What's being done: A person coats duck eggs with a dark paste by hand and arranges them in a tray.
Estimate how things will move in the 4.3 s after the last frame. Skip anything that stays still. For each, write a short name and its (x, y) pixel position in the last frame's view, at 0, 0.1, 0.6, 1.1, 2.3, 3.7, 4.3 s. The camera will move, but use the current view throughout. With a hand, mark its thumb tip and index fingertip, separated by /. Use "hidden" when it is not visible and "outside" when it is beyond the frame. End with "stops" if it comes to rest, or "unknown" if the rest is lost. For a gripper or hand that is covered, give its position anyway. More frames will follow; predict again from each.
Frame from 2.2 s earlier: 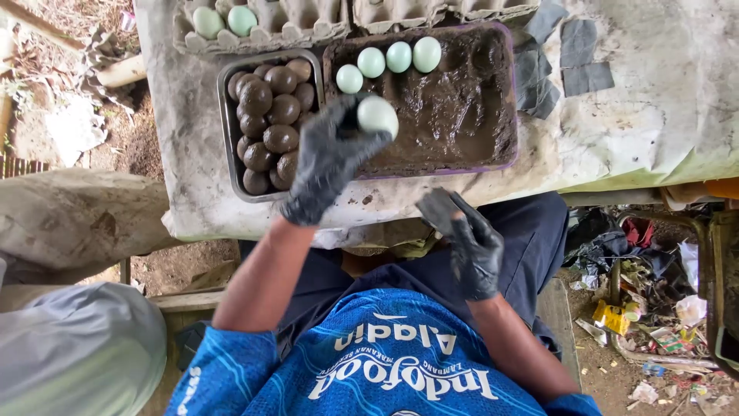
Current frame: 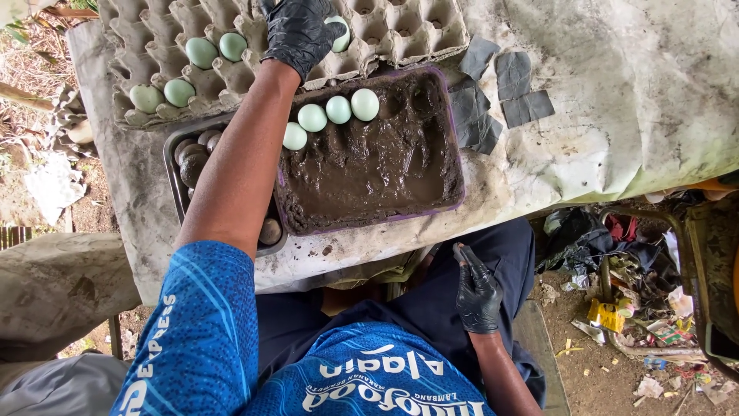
pale green duck egg: (179, 92) (179, 92) (179, 92) (179, 92) (179, 92) (126, 68) hidden
left hand: (347, 29)/outside (348, 30)/(332, 4) (248, 28)/(238, 10) (144, 65)/(134, 78) (197, 96)/(196, 50) (145, 74)/(129, 55) (392, 263)/(390, 242)
right hand: (461, 266)/(462, 250) (462, 265)/(462, 250) (467, 264)/(466, 249) (459, 263)/(458, 246) (459, 262)/(456, 248) (467, 264)/(464, 249) (368, 276)/(375, 262)

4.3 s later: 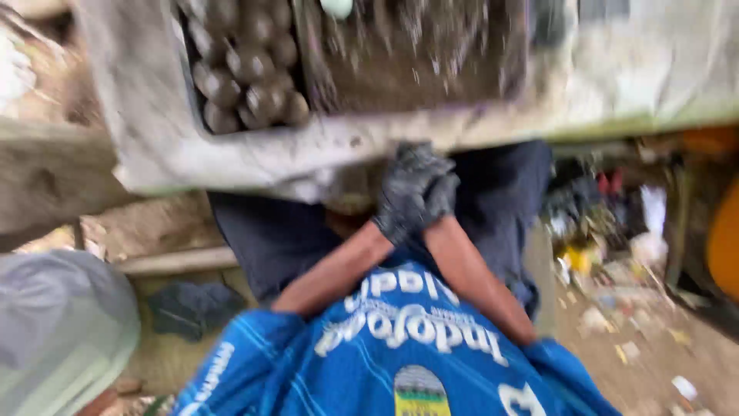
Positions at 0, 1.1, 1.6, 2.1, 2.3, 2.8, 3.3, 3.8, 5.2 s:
pale green duck egg: hidden (378, 167) (369, 162) (380, 157) (378, 147) (365, 157) (388, 155) (381, 143) (340, 144)
gray sandpaper piece: hidden (439, 158) (412, 160) (399, 145) (373, 160) (420, 155) (389, 142) (369, 122) (346, 176)
left hand: (442, 188)/(444, 167) (370, 136)/(379, 137) (398, 163)/(387, 133) (363, 125)/(365, 120) (356, 119)/(374, 116) (356, 121)/(377, 126) (368, 133)/(386, 134) (367, 115)/(374, 107) (324, 110)/(352, 120)
right hand: (394, 212)/(401, 200) (446, 164)/(448, 145) (422, 166)/(414, 145) (403, 156)/(396, 127) (378, 177)/(372, 139) (422, 179)/(425, 137) (389, 170)/(383, 128) (376, 149)/(372, 107) (350, 215)/(338, 186)

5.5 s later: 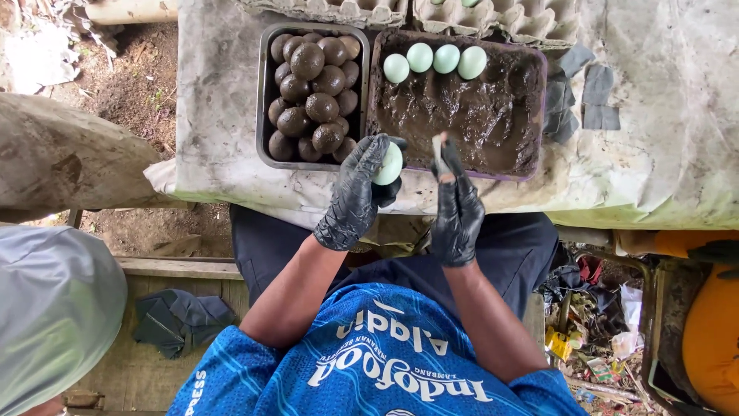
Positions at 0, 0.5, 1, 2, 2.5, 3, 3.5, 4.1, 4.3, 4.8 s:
pale green duck egg: (387, 163) (370, 154) (378, 150) (382, 159) (378, 149) (388, 168) (386, 168) (384, 168) (368, 158) (363, 151)
gray sandpaper piece: (440, 155) (383, 195) (382, 182) (391, 158) (384, 168) (417, 162) (426, 163) (396, 155) (397, 174) (381, 202)
left hand: (379, 135)/(401, 143) (356, 122)/(376, 134) (363, 118)/(382, 130) (379, 124)/(388, 144) (370, 127)/(381, 138) (381, 136)/(392, 144) (385, 139)/(403, 147) (367, 152)/(367, 136) (357, 129)/(369, 126) (347, 118)/(371, 117)
right hand: (434, 166)/(438, 143) (389, 220)/(387, 199) (376, 220)/(371, 190) (395, 187)/(393, 155) (399, 203)/(384, 166) (410, 168)/(413, 147) (421, 166)/(424, 147) (397, 192)/(391, 154) (407, 196)/(397, 159) (394, 224)/(382, 190)

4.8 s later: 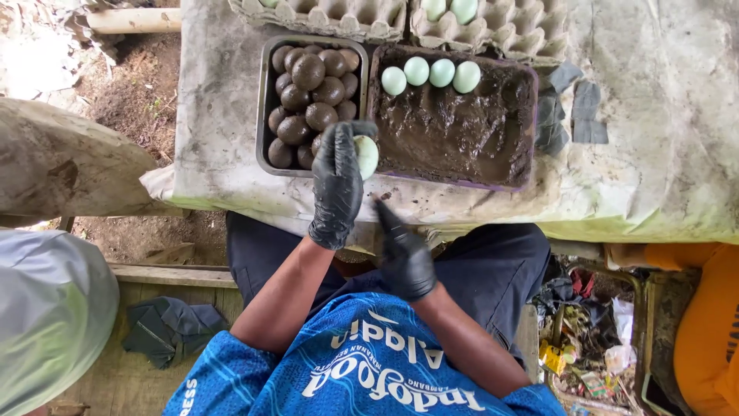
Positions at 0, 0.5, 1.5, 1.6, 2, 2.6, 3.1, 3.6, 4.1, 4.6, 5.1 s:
pale green duck egg: (364, 157) (370, 157) (379, 150) (383, 162) (385, 173) (378, 167) (383, 172) (360, 149) (371, 158) (374, 163) (378, 166)
gray sandpaper piece: (380, 208) (374, 198) (386, 165) (391, 154) (402, 153) (392, 160) (405, 156) (367, 188) (377, 181) (391, 180) (380, 175)
left hand: (349, 125)/(372, 124) (372, 131)/(385, 142) (365, 129)/(374, 140) (372, 135)/(378, 146) (374, 136)/(385, 153) (362, 137)/(366, 134) (372, 150)/(377, 140) (340, 123)/(359, 126) (357, 124)/(377, 138) (380, 130)/(385, 139) (370, 127)/(379, 134)
right hand: (393, 230)/(381, 195) (385, 227)/(375, 197) (397, 201)/(385, 163) (403, 192)/(393, 154) (413, 173)/(405, 144) (386, 193)/(388, 161) (405, 175)/(404, 149) (383, 218)/(366, 185) (389, 209)/(369, 182) (404, 206)/(382, 181) (386, 202)/(376, 174)

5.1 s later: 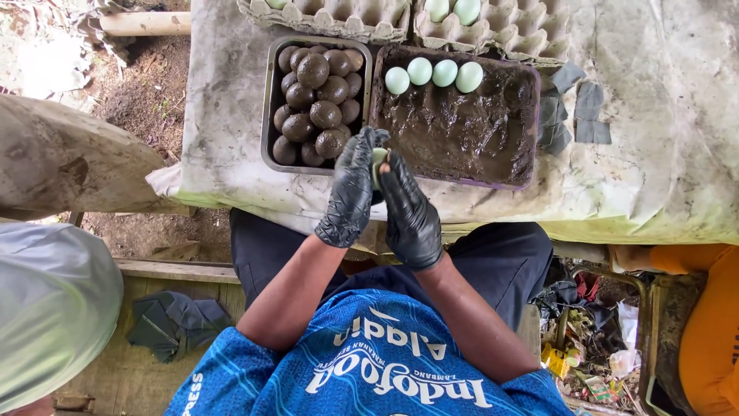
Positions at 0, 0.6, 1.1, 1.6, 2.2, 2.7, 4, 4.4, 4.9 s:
pale green duck egg: (379, 163) (377, 165) (381, 173) (364, 165) (367, 166) (360, 161) (372, 169) (375, 173) (367, 167)
gray sandpaper piece: (380, 171) (384, 163) (387, 143) (417, 160) (425, 156) (400, 184) (385, 161) (393, 166) (379, 174)
left hand: (371, 125)/(379, 132) (366, 127)/(378, 130) (370, 130)/(372, 135) (361, 139)/(369, 147) (361, 136)/(376, 144) (354, 128)/(371, 145) (360, 134)/(363, 147) (364, 134)/(371, 153) (357, 131)/(366, 145)
right hand: (385, 197)/(375, 170) (379, 201)/(372, 168) (402, 160)/(399, 133) (410, 179)/(407, 154) (421, 177)/(414, 155) (405, 198)/(395, 170) (386, 192)/(384, 155) (405, 177)/(401, 148) (378, 193)/(378, 160)

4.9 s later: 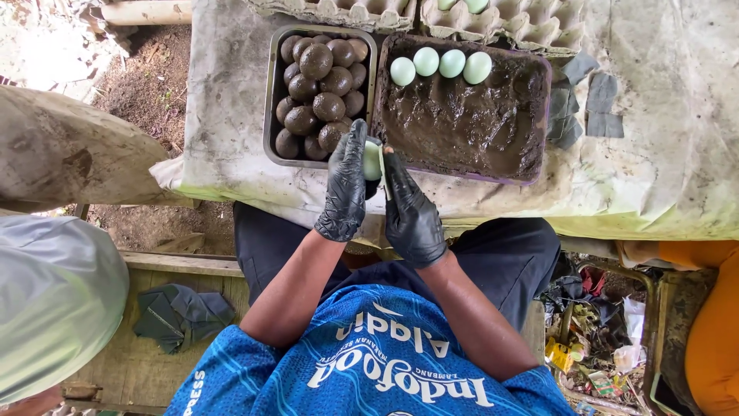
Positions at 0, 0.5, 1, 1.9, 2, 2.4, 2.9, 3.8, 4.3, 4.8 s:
gray sandpaper piece: (383, 169) (384, 160) (373, 178) (380, 169) (372, 170) (376, 176) (407, 178) (389, 160) (406, 160) (374, 170)
left hand: (361, 123)/(370, 138) (363, 127)/(379, 138) (356, 124)/(379, 136) (367, 127)/(384, 146) (358, 122)/(377, 142) (365, 131)/(379, 143) (356, 122)/(374, 144) (364, 131)/(370, 144) (359, 124)/(379, 146) (357, 130)/(370, 145)
right hand: (382, 188)/(382, 154) (394, 190)/(388, 155) (367, 211)/(370, 167) (391, 197)/(379, 163) (390, 199)/(378, 163) (375, 205)/(379, 163) (405, 181)/(403, 167) (395, 196)/(391, 156) (401, 183)/(400, 158) (397, 206)/(380, 171)

